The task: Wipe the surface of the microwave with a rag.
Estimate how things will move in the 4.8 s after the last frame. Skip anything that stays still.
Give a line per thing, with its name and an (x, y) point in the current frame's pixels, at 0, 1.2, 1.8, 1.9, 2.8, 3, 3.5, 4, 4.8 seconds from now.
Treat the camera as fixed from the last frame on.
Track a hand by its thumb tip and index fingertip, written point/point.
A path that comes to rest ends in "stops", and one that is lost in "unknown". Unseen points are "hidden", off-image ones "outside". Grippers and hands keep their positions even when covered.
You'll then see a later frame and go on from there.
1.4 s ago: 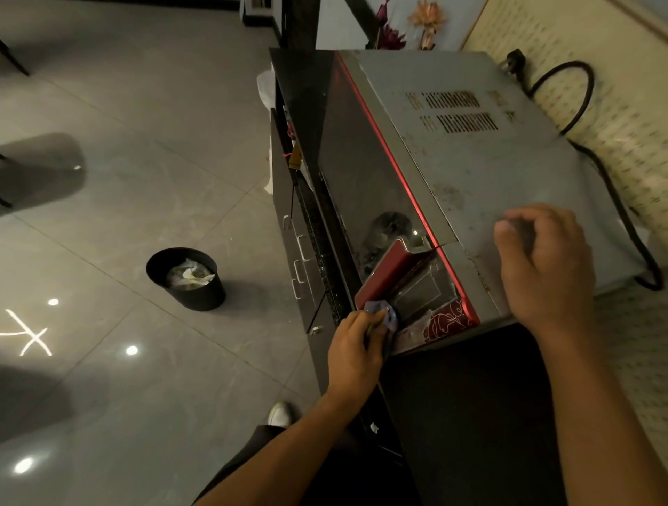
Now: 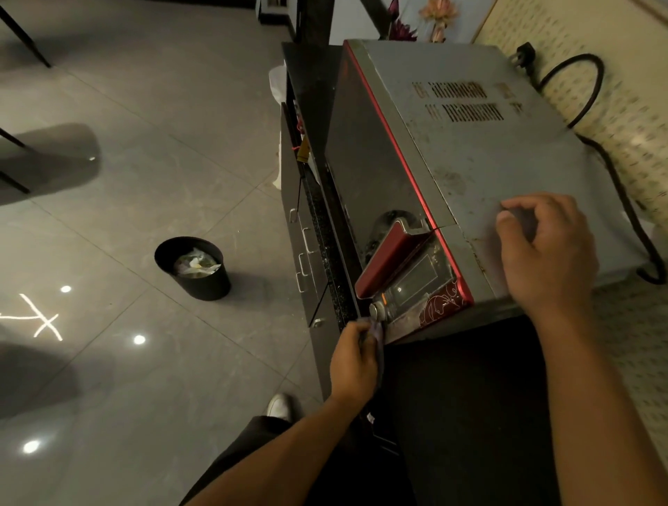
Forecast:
purple rag: (376, 336) (500, 355) (486, 330) (496, 322) (412, 342) (471, 376) (379, 374) (443, 360) (463, 342)
left hand: (375, 332)/(381, 327) (458, 342)/(482, 332) (488, 295)/(495, 284) (488, 294)/(494, 283) (485, 297)/(491, 283) (484, 297)/(489, 281) stops
right hand: (504, 213)/(506, 207) (480, 356)/(530, 340) (490, 332)/(503, 329) (492, 324)/(510, 317) (434, 335)/(434, 334) (482, 374)/(495, 371) (381, 375)/(386, 362) (461, 352)/(473, 351) (468, 335)/(488, 331)

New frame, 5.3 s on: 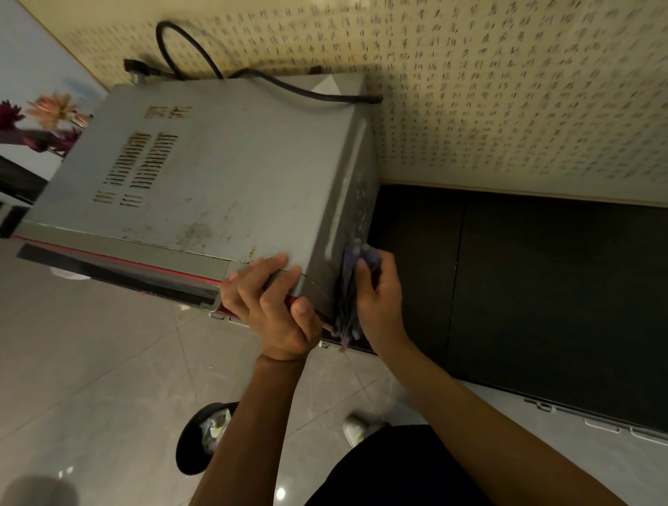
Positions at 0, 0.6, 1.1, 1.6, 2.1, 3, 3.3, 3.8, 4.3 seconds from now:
purple rag: (351, 284) (356, 295) (362, 256) (364, 229) (369, 215) (373, 235) (372, 199) (366, 177) (379, 207)
right hand: (360, 263)/(361, 252) (363, 260)/(361, 261) (355, 254)/(355, 245) (357, 229)/(358, 227) (363, 214)/(365, 209) (366, 232)/(367, 226) (362, 201)/(364, 194) (362, 180)/(366, 169) (376, 206)/(373, 206)

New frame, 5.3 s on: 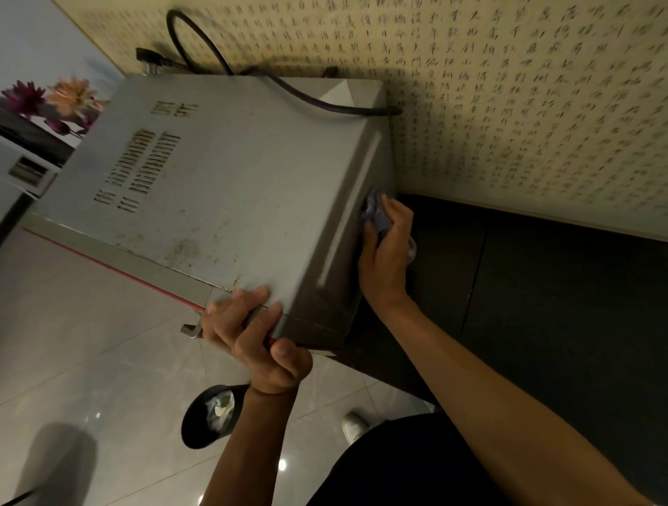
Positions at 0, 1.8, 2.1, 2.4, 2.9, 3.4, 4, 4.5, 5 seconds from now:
purple rag: (375, 213) (384, 151) (369, 184) (357, 214) (330, 336) (346, 351) (354, 341) (392, 252) (362, 344)
left hand: (268, 331)/(267, 305) (277, 311)/(270, 303) unknown
right hand: (368, 217)/(377, 203) (385, 129)/(385, 135) (357, 189)/(361, 187) (350, 206)/(359, 201) (328, 340)/(331, 322) (341, 343)/(344, 343) (364, 303)/(366, 299) (399, 206)/(401, 205) (358, 323)/(360, 319)

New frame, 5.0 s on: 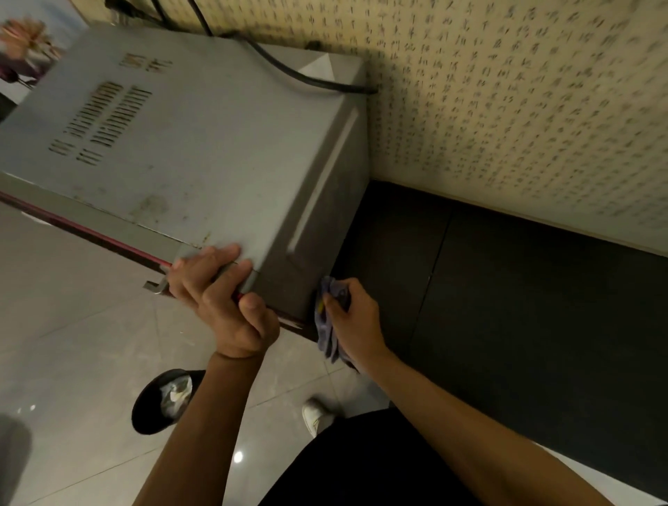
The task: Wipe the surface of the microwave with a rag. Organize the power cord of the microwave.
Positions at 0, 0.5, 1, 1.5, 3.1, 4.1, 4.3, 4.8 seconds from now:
purple rag: (328, 318) (338, 291) (395, 303) (418, 291) stops
black power cord: (239, 35) (239, 35) (239, 35) (239, 35) (229, 12) (561, 229) (554, 231) (562, 219)
left hand: (239, 281)/(235, 260) (241, 282)/(241, 256) (241, 281)/(245, 256) (240, 277)/(241, 256) outside (598, 228)/(609, 238) (595, 226)/(586, 223) (568, 212)/(596, 224)
right hand: (325, 296)/(327, 292) (342, 298)/(338, 287) (386, 288)/(386, 273) (396, 210)/(397, 197) (175, 60)/(215, 29) (630, 257)/(661, 216) (617, 264)/(625, 245) (603, 295)/(637, 260)

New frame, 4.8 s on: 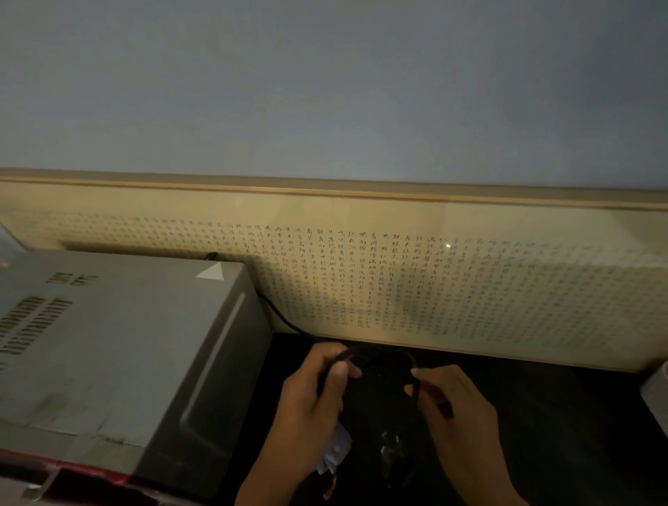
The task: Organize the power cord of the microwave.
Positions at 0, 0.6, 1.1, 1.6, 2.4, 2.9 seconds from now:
black power cord: (381, 352) (396, 361) (385, 365) (406, 346) (408, 340) (400, 354)
left hand: (343, 357)/(359, 362) (432, 401)/(433, 384) (371, 370)/(386, 347) (286, 342)/(312, 348) (316, 356)/(319, 362) (317, 359)/(306, 354)
right hand: (408, 403)/(405, 375) (393, 364)/(394, 342) (374, 376)/(375, 338) (423, 363)/(428, 335) (425, 345)/(419, 343) (408, 352)/(415, 364)

